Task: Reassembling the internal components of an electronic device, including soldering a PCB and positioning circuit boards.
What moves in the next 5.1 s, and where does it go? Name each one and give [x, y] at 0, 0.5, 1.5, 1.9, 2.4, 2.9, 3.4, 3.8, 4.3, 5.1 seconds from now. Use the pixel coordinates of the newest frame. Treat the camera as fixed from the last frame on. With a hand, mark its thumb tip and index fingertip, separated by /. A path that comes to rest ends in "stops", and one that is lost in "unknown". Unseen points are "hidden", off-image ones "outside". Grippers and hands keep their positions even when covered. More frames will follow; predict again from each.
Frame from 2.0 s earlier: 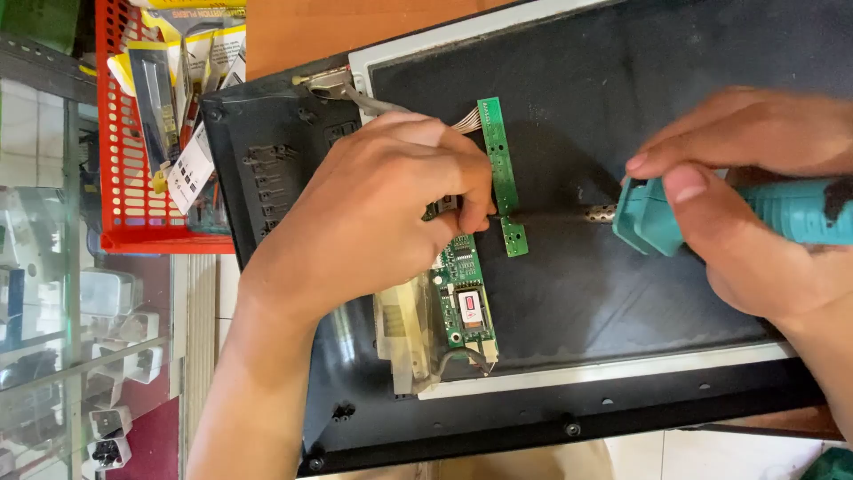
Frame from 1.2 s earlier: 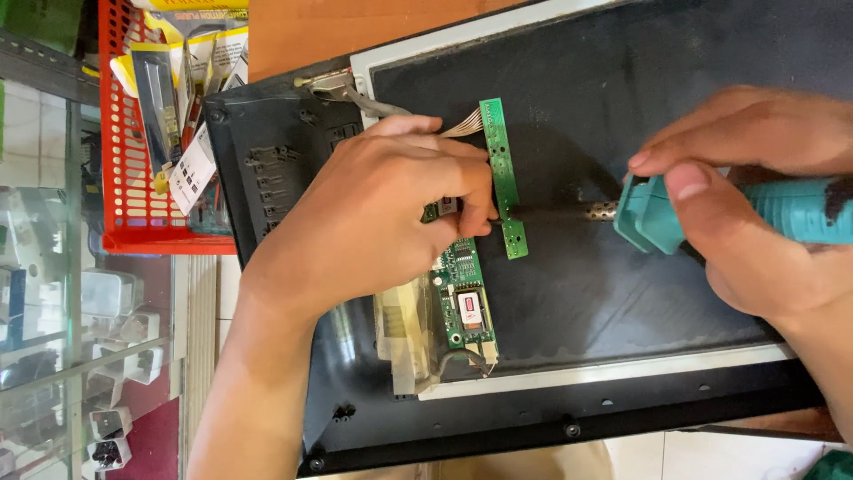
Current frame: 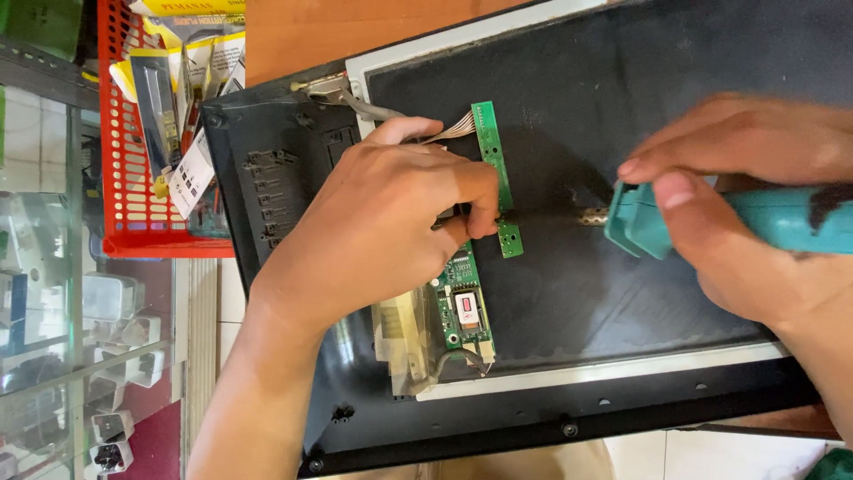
teal soldering iron: [686, 217] [681, 216] [683, 222] [684, 219] [684, 220] [686, 226] [689, 227] [688, 229] [688, 239] [690, 241]
left hand: [452, 215]/[468, 236] [457, 220]/[466, 236] [455, 220]/[463, 239] [457, 217]/[470, 239] [455, 227]/[475, 243] [463, 224]/[474, 241] [471, 236]/[467, 250] [454, 236]/[474, 257] [461, 230]/[471, 253] [459, 233]/[476, 248]
right hand: [658, 167]/[629, 173] [650, 165]/[629, 175] [645, 169]/[629, 180] [646, 163]/[625, 174] [644, 162]/[622, 178] [646, 173]/[622, 188] [644, 167]/[621, 183] [650, 171]/[626, 183] [648, 192]/[623, 198] [649, 197]/[616, 199]

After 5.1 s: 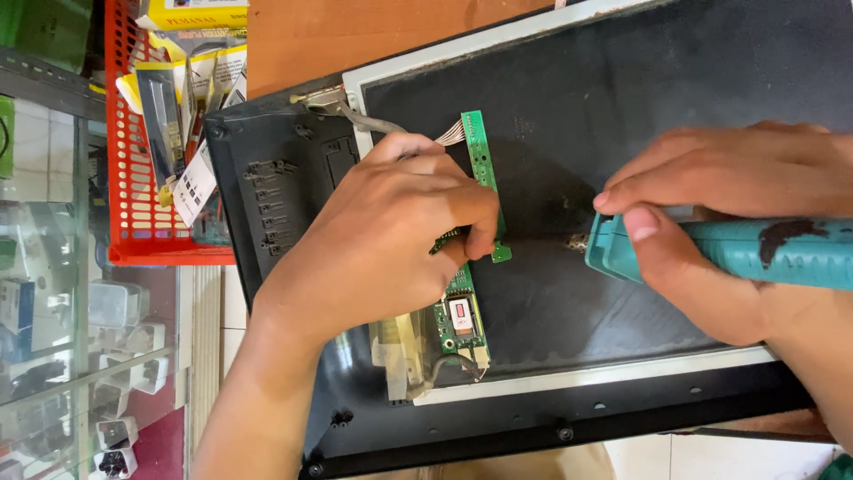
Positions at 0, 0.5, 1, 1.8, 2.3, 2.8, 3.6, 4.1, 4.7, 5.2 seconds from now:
teal soldering iron: [672, 248] [673, 254] [673, 266] [675, 265] [676, 266] [681, 276] [679, 272] [688, 180] [688, 174] [688, 170]
long green and yellow button board: [486, 185] [487, 186] [487, 185] [484, 183] [484, 182] [484, 180] [483, 178] [483, 174] [486, 180] [325, 23]
left hand: [451, 241]/[467, 256] [454, 247]/[467, 265] [454, 244]/[469, 264] [463, 247]/[474, 266] [451, 253]/[464, 270] [449, 256]/[468, 272] [459, 253]/[472, 275] [421, 114]/[449, 102] [454, 143]/[456, 126] [385, 89]/[391, 70]
right hand: [632, 205]/[601, 207] [633, 204]/[610, 214] [632, 228]/[603, 227] [635, 224]/[599, 227] [630, 225]/[599, 230] [637, 239]/[603, 239] [635, 233]/[599, 236] [715, 141]/[685, 117] [702, 122]/[670, 114] [715, 120]/[683, 113]

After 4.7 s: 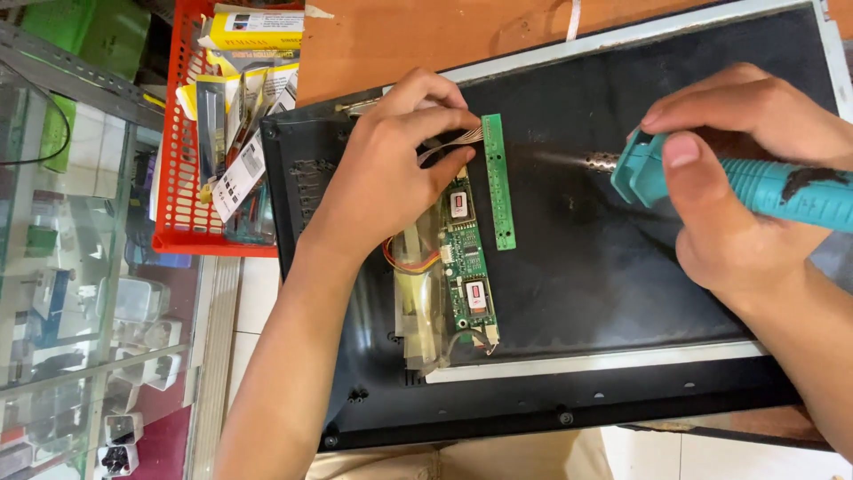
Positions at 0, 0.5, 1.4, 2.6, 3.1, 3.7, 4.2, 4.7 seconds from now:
teal soldering iron: [666, 172] [667, 170] [671, 169] [671, 160] [664, 162] [661, 161] [651, 142] outside
long green and yellow button board: [498, 181] [370, 45] [240, 163] [289, 189] [283, 184] stops
left hand: [473, 146]/[475, 131] [418, 99]/[423, 84] [302, 151]/[288, 184] [261, 240]/[264, 226] [359, 238]/[371, 228] [423, 258]/[424, 255] [355, 221]/[376, 210] [378, 231]/[376, 219]
right hand: [674, 128]/[653, 124] [687, 128]/[664, 124] [680, 122]/[653, 123] [683, 113]/[660, 119] [679, 111]/[655, 115] [675, 118]/[656, 115] [661, 101]/[641, 99] outside

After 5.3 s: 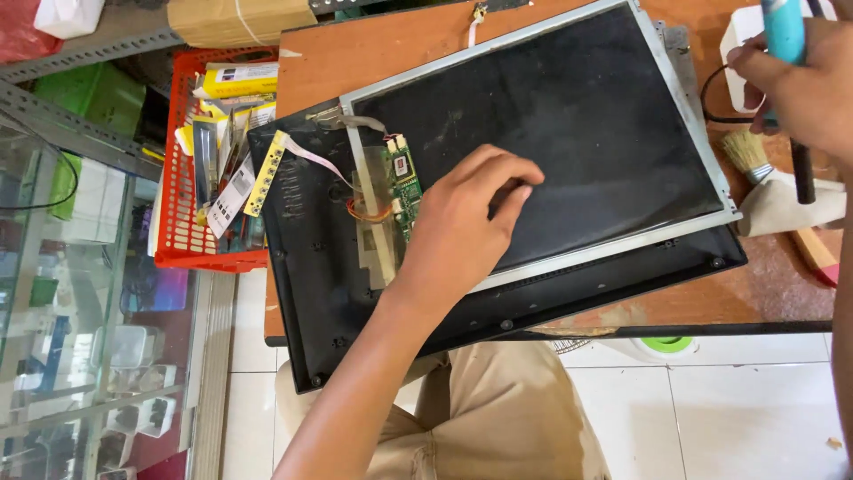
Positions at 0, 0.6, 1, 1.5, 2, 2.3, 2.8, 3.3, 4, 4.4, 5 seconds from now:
teal soldering iron: [788, 53] [681, 64] [704, 41] [747, 46] [678, 27] [638, 38] [604, 51] [603, 74] [624, 91] [631, 96] [636, 94]
small green circuit board: [478, 13] [478, 13] [484, 11] [524, 22] [508, 103] [509, 103] [511, 99] [510, 88] [510, 88] [512, 94] [514, 95]
left hand: [523, 191]/[535, 186] [552, 76]/[579, 68] [465, 15]/[483, 26] [496, 49]/[514, 56] [492, 85]/[506, 97] [501, 88]/[505, 77] [500, 92]/[505, 86] [494, 83]/[497, 82] [489, 73]/[499, 77] [481, 74]/[502, 90] [494, 82]/[507, 88]
right hand: [734, 51]/[743, 70] [634, 90]/[635, 98] [647, 55]/[651, 68] [692, 12]/[692, 37] outside outside outside/[621, 27] [645, 30]/[628, 53] [675, 49]/[652, 68] [670, 123]/[660, 73] [666, 118]/[665, 72]

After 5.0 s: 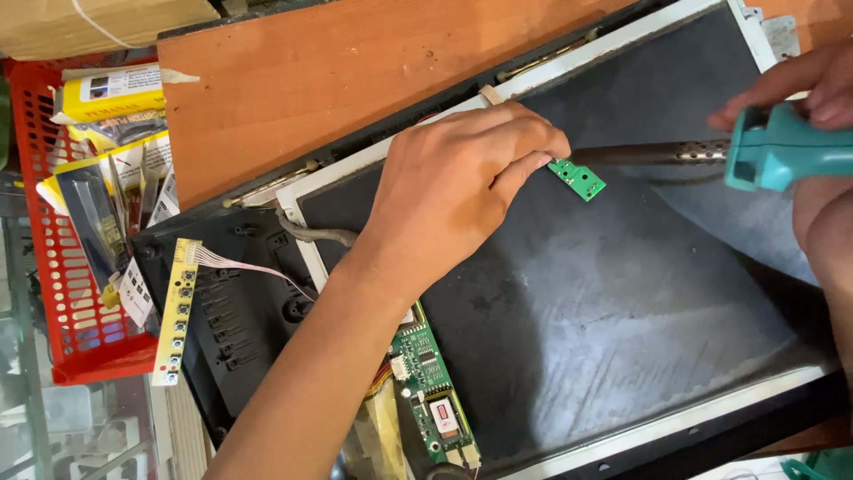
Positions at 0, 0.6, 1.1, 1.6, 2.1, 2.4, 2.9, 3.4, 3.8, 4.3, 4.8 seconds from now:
teal soldering iron: [754, 151] [746, 152] [733, 168] [734, 161] [748, 160] [733, 157] [744, 144] [735, 150] stops
left hand: [538, 148]/[559, 158] [528, 152]/[549, 161] [529, 151]/[554, 156] [526, 152]/[548, 160] [528, 152]/[550, 160] [529, 154]/[550, 162] [531, 152]/[544, 157] [527, 145]/[540, 149] [523, 152]/[535, 152] stops
right hand: [821, 207]/[806, 115] outside/[798, 122] outside/[786, 147] [844, 150]/[786, 139] [837, 227]/[806, 130] outside/[789, 134] outside/[796, 116] outside/[790, 123] outside/[790, 124] outside/[789, 121] outside/[789, 123]

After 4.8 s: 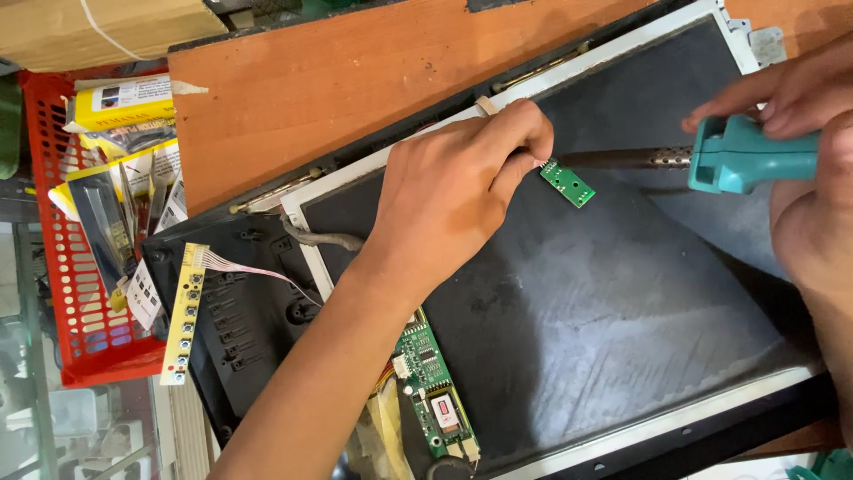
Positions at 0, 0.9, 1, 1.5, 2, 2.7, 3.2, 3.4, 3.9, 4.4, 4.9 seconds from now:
teal soldering iron: [722, 155] [721, 161] [717, 164] [716, 175] [717, 184] [720, 190] stops
right hand: [846, 138]/[773, 129] [850, 137]/[776, 133] [843, 140]/[763, 133] [841, 161]/[765, 148] [838, 175]/[765, 162] [848, 190]/[769, 174] outside/[768, 178] [851, 193]/[770, 177] [850, 191]/[769, 180] [849, 217]/[777, 190] outside/[772, 180]

